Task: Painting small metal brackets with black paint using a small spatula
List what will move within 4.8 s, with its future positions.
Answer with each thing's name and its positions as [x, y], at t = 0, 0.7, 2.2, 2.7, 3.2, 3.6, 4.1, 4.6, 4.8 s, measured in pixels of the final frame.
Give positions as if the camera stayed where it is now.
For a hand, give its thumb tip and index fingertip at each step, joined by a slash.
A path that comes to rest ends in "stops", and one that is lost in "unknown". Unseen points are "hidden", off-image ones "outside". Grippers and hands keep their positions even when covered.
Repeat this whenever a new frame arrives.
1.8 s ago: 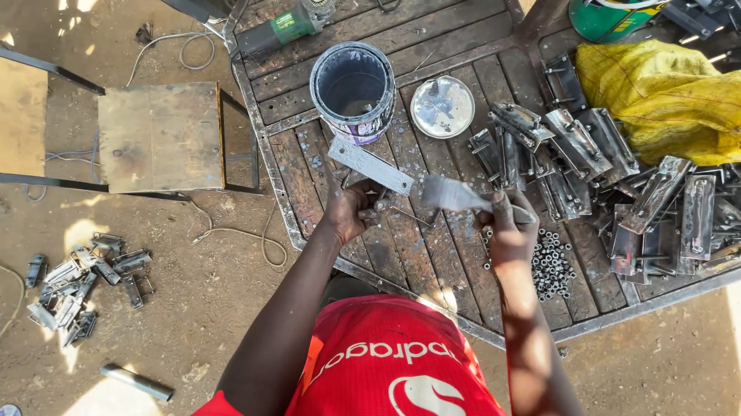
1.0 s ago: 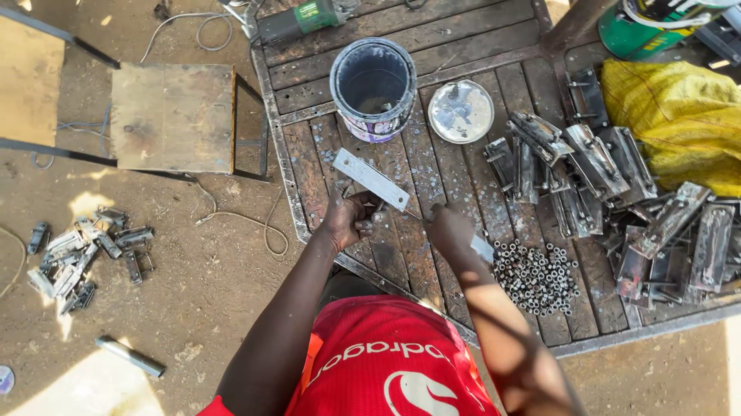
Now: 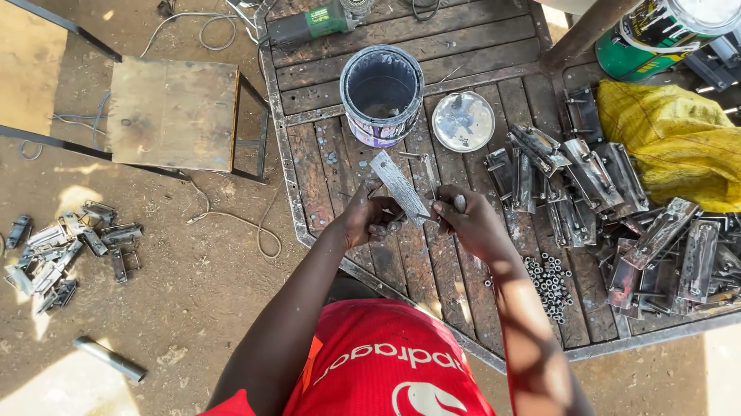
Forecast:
paint-covered flat brush: [461, 206] hidden [532, 128] [495, 61] [528, 162] [580, 202] [512, 219] [426, 239] [428, 242]
metal bracket with bolts: [401, 190] [409, 191] [451, 85] [431, 41] stops
metal bracket with bolts: [538, 148] [538, 148] [538, 148] [538, 148] [538, 148] [530, 149] [441, 160] [398, 178] [388, 173]
dark metal bracket with bolts: hidden hidden hidden hidden hidden hidden [454, 188] [412, 201] [413, 198]
left hand: [379, 175]/[401, 214] [391, 179]/[406, 216] [427, 111]/[431, 136] [401, 77]/[416, 91] [429, 89]/[441, 102] [457, 154]/[455, 173] [451, 163]/[444, 172] [397, 185]/[396, 187] [387, 185]/[384, 185]
right hand: [442, 206]/[435, 200] [438, 211]/[432, 197] [457, 106]/[470, 87] [447, 51]/[444, 41] [482, 121]/[492, 111] [543, 164]/[548, 163] [449, 179]/[454, 166] [405, 200]/[410, 198] [415, 191]/[415, 196]

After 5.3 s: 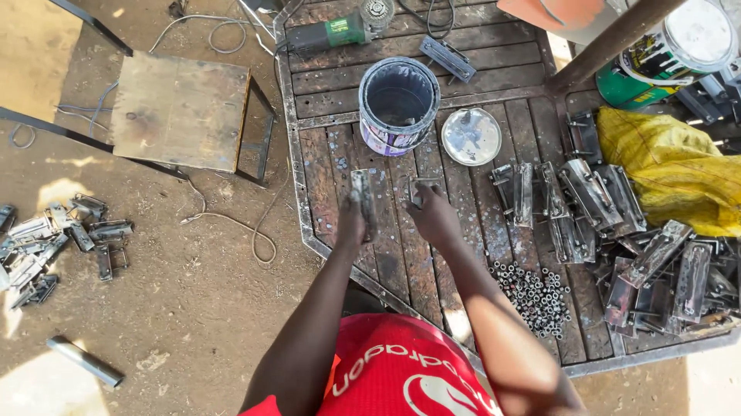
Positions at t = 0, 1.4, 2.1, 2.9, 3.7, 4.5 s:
paint-covered flat brush: hidden hidden [451, 223] [444, 177] [398, 88] [402, 95]
metal bracket with bolts: [362, 199] [388, 205] [418, 182] [375, 133] [341, 24] [347, 38]
left hand: [372, 193]/[370, 192] [381, 203]/[381, 198] [388, 189]/[387, 195] [343, 146]/[348, 154] [316, 48]/[323, 55] [316, 55]/[324, 55]
right hand: [406, 209]/[413, 190] [435, 198]/[436, 187] [455, 166]/[457, 174] [477, 135]/[460, 160] [394, 92]/[392, 82] [398, 98]/[405, 99]

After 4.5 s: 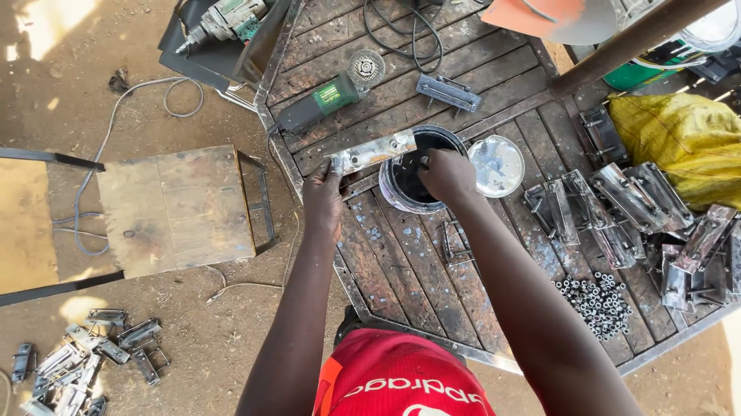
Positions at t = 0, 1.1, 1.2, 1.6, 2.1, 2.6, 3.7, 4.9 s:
paint-covered flat brush: [424, 162] [480, 159] [471, 158] [462, 160] [442, 156] [471, 144] [423, 161] [482, 149]
metal bracket with bolts: [373, 151] [397, 177] [402, 179] [394, 169] [398, 167] [387, 168] [379, 152] [378, 154]
left hand: [336, 164]/[342, 160] [359, 178]/[368, 182] [365, 179]/[376, 184] [349, 176]/[357, 176] [355, 177]/[363, 176] [343, 176]/[352, 176] [338, 163]/[347, 163] [339, 166]/[346, 163]
right hand: [422, 168]/[426, 163] [514, 154]/[502, 161] [508, 150]/[496, 159] [493, 149]/[488, 159] [470, 140]/[459, 149] [486, 140]/[485, 146] [422, 163]/[426, 164] [514, 140]/[507, 144]

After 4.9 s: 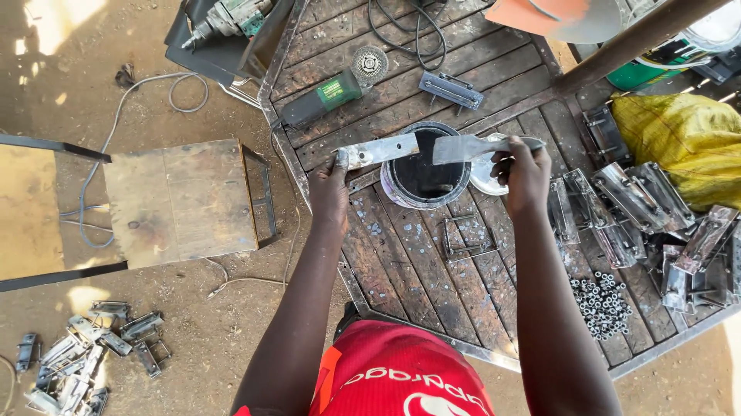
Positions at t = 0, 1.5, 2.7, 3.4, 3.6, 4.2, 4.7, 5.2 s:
paint-covered flat brush: [480, 147] [444, 150] [460, 148] [492, 149] [443, 130] [494, 145] [415, 121] [491, 137]
metal bracket with bolts: [377, 150] [396, 161] [402, 165] [407, 169] [413, 171] [407, 172] [405, 178] [414, 171]
left hand: [339, 162]/[346, 159] [354, 171]/[361, 170] [361, 168]/[371, 165] [371, 182]/[375, 177] [377, 182]/[381, 177] [372, 184]/[374, 182] [370, 185]/[371, 181] [379, 178]/[383, 177]
right hand: [513, 139]/[506, 142] [474, 137]/[471, 139] [498, 141]/[493, 141] [530, 139]/[528, 143] [478, 111]/[476, 116] [516, 122]/[513, 129] [439, 91]/[438, 98] [525, 123]/[525, 128]

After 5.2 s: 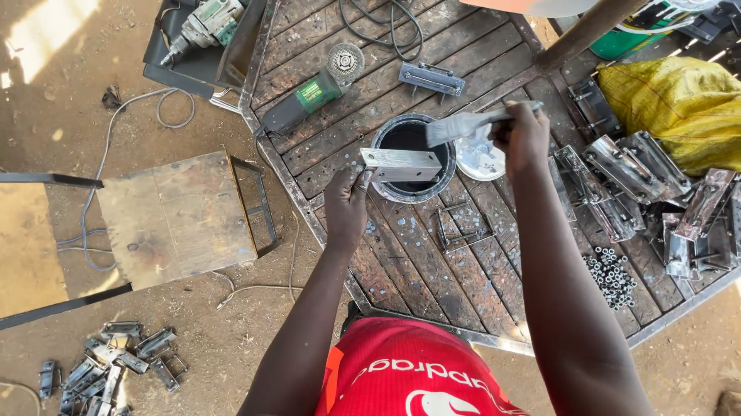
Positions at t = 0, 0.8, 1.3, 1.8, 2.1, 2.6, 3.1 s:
paint-covered flat brush: [477, 121] [378, 110] [475, 146] [426, 135] [469, 135] [441, 132] [524, 173]
metal bracket with bolts: [401, 164] [403, 171] [393, 166] [392, 156] [381, 156] [399, 154] [400, 154]
left hand: [365, 175]/[369, 173] [374, 181]/[374, 177] [359, 179]/[363, 178] [346, 167]/[352, 163] [336, 165]/[338, 158] [351, 171]/[354, 164] [357, 163]/[360, 165]
right hand: [510, 103]/[510, 109] [387, 76]/[392, 89] [506, 125]/[505, 127] [462, 118]/[455, 113] [499, 120]/[496, 118] [479, 119]/[473, 114] [527, 156]/[526, 148]

